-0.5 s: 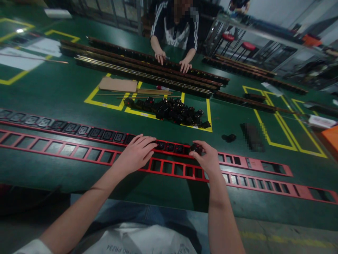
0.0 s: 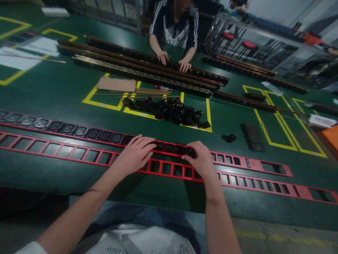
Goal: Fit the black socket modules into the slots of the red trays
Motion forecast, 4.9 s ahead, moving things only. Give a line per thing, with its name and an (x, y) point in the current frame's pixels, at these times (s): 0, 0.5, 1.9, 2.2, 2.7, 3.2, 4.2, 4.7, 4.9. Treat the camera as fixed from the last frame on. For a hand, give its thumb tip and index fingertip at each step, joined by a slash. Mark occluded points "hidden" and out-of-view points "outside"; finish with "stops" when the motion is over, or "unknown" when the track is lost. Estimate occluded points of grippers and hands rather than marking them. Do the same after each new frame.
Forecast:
black socket module: (190, 151) (188, 151) (188, 151) (188, 151) (188, 151) (189, 151) (189, 150) (165, 146) (165, 146)
right hand: (182, 154)/(185, 147) (183, 155)/(183, 145) (183, 154)/(184, 145) (184, 154)/(184, 145) (184, 153)/(184, 145) (190, 153)/(186, 148) (190, 152)/(186, 148) (197, 148)/(193, 148) (203, 146)/(199, 145)

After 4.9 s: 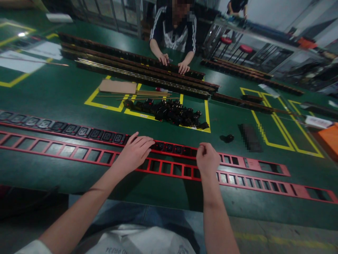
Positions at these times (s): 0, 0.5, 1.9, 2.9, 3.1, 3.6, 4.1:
long red slotted tray: (156, 147) (153, 146) (135, 141) (137, 141) stops
right hand: (203, 146)/(199, 146) (196, 147)/(195, 145) (192, 141)/(192, 140) (163, 150)/(162, 143) (164, 150)/(164, 143) (225, 138)/(235, 131) (225, 143)/(230, 138)

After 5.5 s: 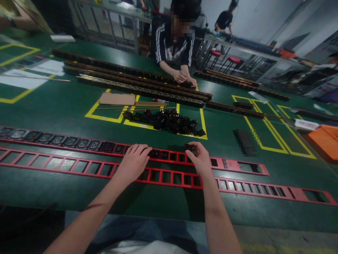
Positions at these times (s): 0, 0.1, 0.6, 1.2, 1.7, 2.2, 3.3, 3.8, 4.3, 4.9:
black socket module: (191, 148) (190, 149) (191, 149) (187, 148) (179, 154) (177, 154) stops
right hand: (187, 150)/(188, 145) (185, 150)/(187, 146) (185, 151)/(190, 148) (185, 152)/(185, 147) (177, 158)/(177, 149) (176, 159)/(175, 150) (175, 159)/(173, 151) (175, 159)/(172, 150) (174, 160)/(171, 151) (175, 159)/(172, 153)

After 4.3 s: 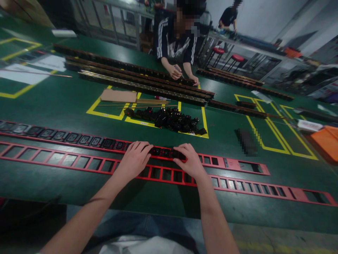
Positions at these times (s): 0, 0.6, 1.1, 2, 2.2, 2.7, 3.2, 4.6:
right hand: (175, 158)/(172, 149) (176, 157)/(173, 151) (175, 159)/(174, 151) (175, 158)/(174, 152) (175, 158)/(174, 152) (185, 146)/(184, 142) (200, 136)/(205, 126) (207, 137)/(202, 133)

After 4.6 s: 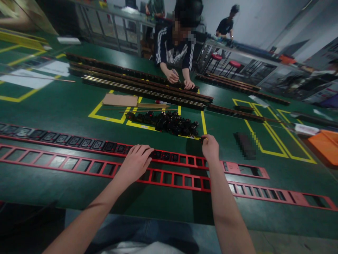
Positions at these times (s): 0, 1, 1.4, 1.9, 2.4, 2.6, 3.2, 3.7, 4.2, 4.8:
black socket module: (203, 139) (207, 142) (207, 142) (206, 141) (186, 157) (186, 157) (184, 157) stops
right hand: (206, 140)/(201, 137) (203, 140)/(208, 140) (203, 141)/(206, 140) (202, 142)/(204, 137) (185, 161)/(183, 152) (185, 161)/(182, 152) (183, 161)/(180, 150) (183, 163)/(180, 156) stops

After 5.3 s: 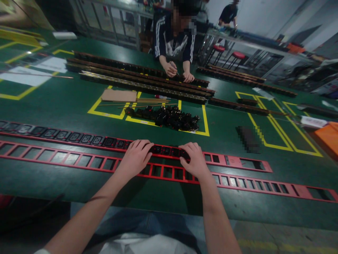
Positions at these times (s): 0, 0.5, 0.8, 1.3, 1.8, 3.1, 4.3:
black socket module: hidden hidden hidden (193, 127) (193, 127) (193, 127) (188, 133)
right hand: (182, 157)/(178, 148) (182, 156)/(178, 147) (180, 156)/(178, 149) (181, 154)/(178, 151) (181, 154)/(181, 154) (183, 150)/(182, 150) (187, 134)/(188, 131)

